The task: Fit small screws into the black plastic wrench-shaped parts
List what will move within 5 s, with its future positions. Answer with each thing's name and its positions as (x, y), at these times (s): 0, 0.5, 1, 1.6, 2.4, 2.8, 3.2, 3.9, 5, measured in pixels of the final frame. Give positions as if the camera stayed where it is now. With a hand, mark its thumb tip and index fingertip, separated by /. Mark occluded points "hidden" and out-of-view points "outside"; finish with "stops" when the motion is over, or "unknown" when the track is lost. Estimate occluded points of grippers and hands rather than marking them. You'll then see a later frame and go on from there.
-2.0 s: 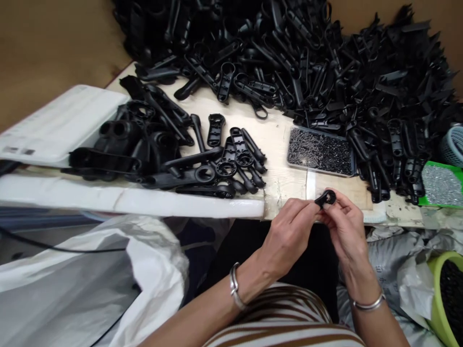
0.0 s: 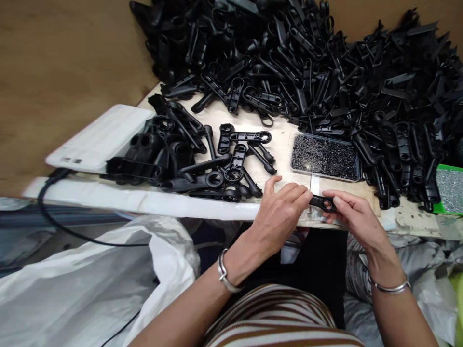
left hand: (306, 201)/(310, 199) (311, 209)/(310, 209) (314, 209)/(311, 213) (310, 209)/(309, 210) (309, 154)/(310, 166) (305, 153)/(307, 165) (306, 150)/(317, 156) (313, 164)/(319, 156) (313, 159)/(313, 150)
right hand: (333, 198)/(323, 194) (335, 198)/(329, 190) (331, 208)/(325, 193) (330, 206)/(322, 192) (339, 166)/(338, 170) (342, 162)/(337, 167) (338, 169)/(337, 173) (337, 165)/(336, 170) (316, 161)/(318, 160)

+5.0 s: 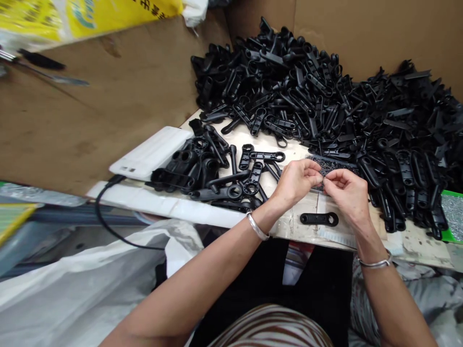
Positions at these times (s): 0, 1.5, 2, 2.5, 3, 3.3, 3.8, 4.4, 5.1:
small screw: (323, 177) (338, 202) (336, 209) (335, 213) (332, 215) (344, 216) (331, 222) (329, 224) hidden
left hand: (321, 179)/(322, 171) (340, 205)/(335, 193) (336, 215)/(337, 201) (334, 216)/(334, 203) (329, 216)/(335, 206) (321, 221)/(328, 214) (310, 228)/(318, 226) (309, 228)/(319, 227) (314, 231)/(314, 238)
right hand: (324, 181)/(326, 180) (341, 207)/(337, 204) (340, 212)/(336, 213) (338, 217)/(334, 213) (338, 218)/(333, 222) (347, 219)/(345, 222) (337, 226)/(332, 229) (332, 226)/(330, 232) (334, 224)/(335, 233)

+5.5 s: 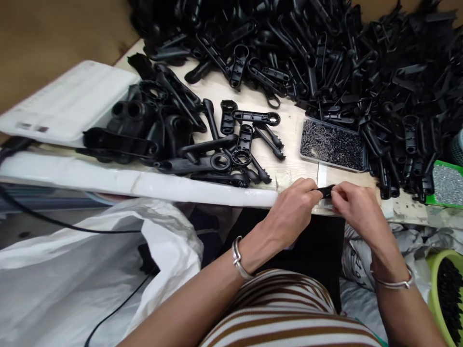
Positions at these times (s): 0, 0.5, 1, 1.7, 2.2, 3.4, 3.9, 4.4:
black plastic wrench-shaped part: (323, 193) (337, 195) (422, 153) (405, 121) hidden hidden hidden hidden
black plastic wrench-shaped part: hidden hidden hidden hidden (288, 171) (293, 179) stops
left hand: (312, 199)/(317, 207) (328, 206)/(331, 210) (297, 168)/(300, 166) (272, 143)/(278, 151) (288, 173)/(295, 177) (99, 51)/(145, 58) (130, 52)/(147, 70) (105, 28)/(143, 37)
right hand: (333, 195)/(330, 199) (340, 194)/(345, 183) (426, 148)/(419, 126) (410, 125)/(413, 116) unknown

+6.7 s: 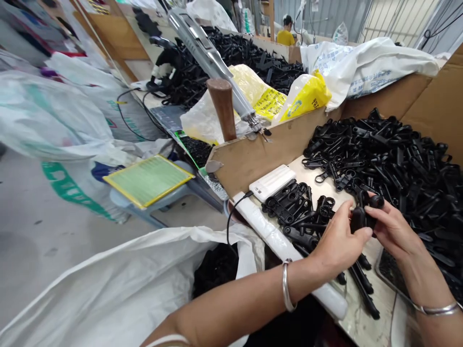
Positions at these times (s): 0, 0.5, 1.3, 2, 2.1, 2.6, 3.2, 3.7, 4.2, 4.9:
bunch of black plastic parts: (362, 210) (347, 234) (346, 242) (346, 242) (346, 242) (346, 242) (346, 242) (346, 242) hidden hidden
black plastic wrench-shaped part: hidden hidden hidden hidden hidden (314, 169) (314, 161) (307, 163) (322, 206) hidden
black plastic wrench-shaped part: hidden hidden hidden hidden hidden (332, 178) (328, 159) (346, 198) (332, 233) (327, 232)
left hand: (370, 233)/(364, 204) (333, 217)/(344, 213) (312, 148)/(314, 145) (315, 169)/(315, 168) (312, 170)/(315, 169) (308, 171)/(311, 171) (311, 163)/(319, 161) (310, 169)/(309, 164) (323, 230)/(323, 224) (306, 165)/(309, 170)
right hand: (365, 207)/(363, 194) (359, 253)/(353, 254) (368, 261)/(357, 249) (374, 271)/(364, 256) (373, 264)/(363, 252) (342, 193)/(337, 186) (330, 161)/(328, 152) (355, 208)/(354, 199) (348, 259)/(341, 258) (377, 256)/(369, 250)

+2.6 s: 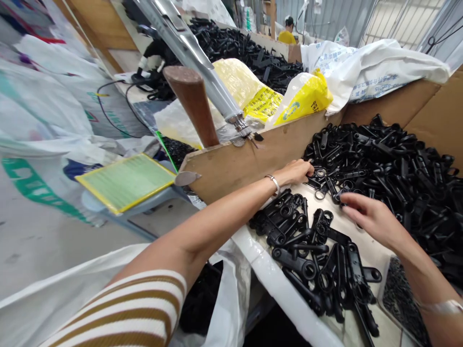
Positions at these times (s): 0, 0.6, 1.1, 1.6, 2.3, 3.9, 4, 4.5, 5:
black plastic wrench-shaped part: (362, 324) (362, 324) (362, 324) (362, 324) (362, 324) (362, 324) (362, 324) (365, 332) outside
black plastic wrench-shaped part: (313, 177) (313, 169) (305, 175) (320, 225) hidden hidden hidden hidden hidden
black plastic wrench-shaped part: (332, 190) (327, 167) (349, 218) (331, 257) (326, 255) hidden hidden hidden hidden
black plastic wrench-shaped part: hidden hidden hidden hidden hidden (326, 190) (325, 189) (380, 282) hidden
left hand: (305, 180)/(309, 179) (309, 172)/(318, 169) (308, 181)/(308, 176) (321, 255)/(322, 247) (304, 173)/(307, 179) (331, 191)/(335, 185) (325, 195)/(329, 189) (379, 296)/(367, 299) outside
right hand: (344, 208)/(338, 200) (330, 170)/(328, 160) (359, 231)/(359, 219) (350, 294)/(342, 292) (386, 292)/(376, 283) outside outside outside outside

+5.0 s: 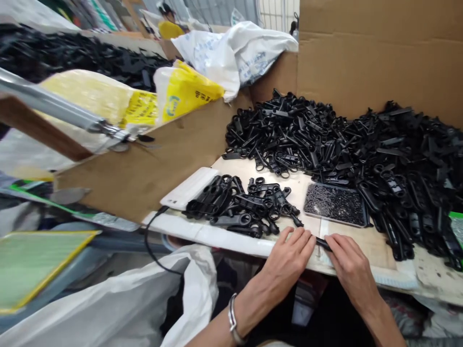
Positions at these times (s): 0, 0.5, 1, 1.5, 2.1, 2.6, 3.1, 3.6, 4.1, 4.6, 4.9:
black plastic wrench-shaped part: (316, 241) (322, 253) (324, 247) (324, 246) (324, 247) (323, 248) (325, 245) (320, 245) stops
black plastic wrench-shaped part: hidden (293, 217) (293, 217) (293, 217) (293, 217) (293, 217) (293, 217) (293, 219) (309, 226) stops
left hand: (305, 249)/(315, 243) (314, 257)/(319, 258) (317, 253)/(324, 248) (321, 254)/(326, 244) (322, 253)/(325, 245) (320, 251)/(324, 243) (322, 250)/(328, 244) (290, 218)/(291, 225) (307, 224)/(307, 229) (291, 224)/(296, 225) (290, 226)/(293, 229)
right hand: (332, 250)/(323, 238) (337, 262)/(335, 244) (338, 255)/(333, 242) (349, 254)/(343, 250) (337, 253)/(332, 252) (339, 255)/(335, 261) (344, 246)/(338, 246) (341, 218)/(337, 217) (317, 232)/(313, 222) stops

